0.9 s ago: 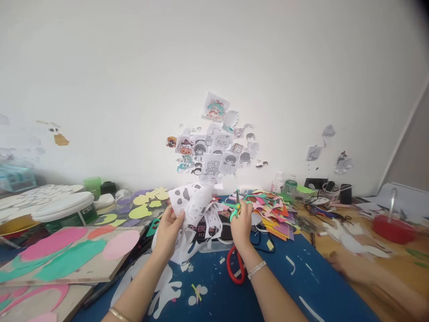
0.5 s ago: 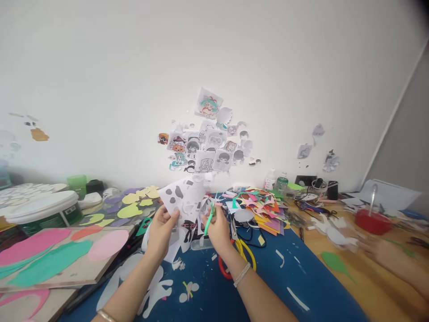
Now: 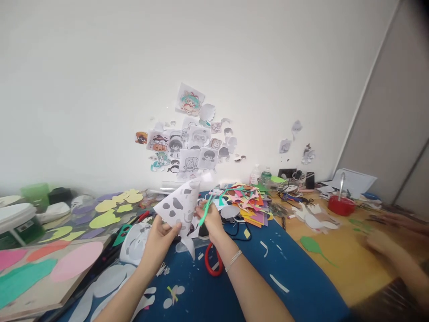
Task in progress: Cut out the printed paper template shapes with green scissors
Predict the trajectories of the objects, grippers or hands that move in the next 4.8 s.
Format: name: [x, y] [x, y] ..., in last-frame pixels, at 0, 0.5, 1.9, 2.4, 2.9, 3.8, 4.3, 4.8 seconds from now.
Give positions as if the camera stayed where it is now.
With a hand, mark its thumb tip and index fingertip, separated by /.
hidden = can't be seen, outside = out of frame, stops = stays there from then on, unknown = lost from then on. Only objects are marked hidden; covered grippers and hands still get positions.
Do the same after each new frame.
white paper template with printed gray shapes: [180, 207] [180, 207] [179, 213] [165, 206] [179, 215] [177, 212] [170, 207] [172, 209]
green scissors: [205, 211] [203, 212] [202, 212] [195, 220] [207, 211] [203, 216] [190, 233] [191, 229]
left hand: [183, 221]/[174, 206] [184, 221]/[178, 208] [173, 221]/[165, 236] [166, 215]/[170, 219] [156, 217]/[168, 221] [170, 220]/[166, 230] [165, 217]/[160, 231] [166, 217]/[162, 232]
right hand: [196, 208]/[202, 205] [196, 206]/[196, 207] [208, 214]/[202, 200] [184, 219]/[191, 211] [196, 216]/[198, 206] [195, 220]/[194, 207] [179, 248]/[177, 237] [180, 241]/[179, 236]

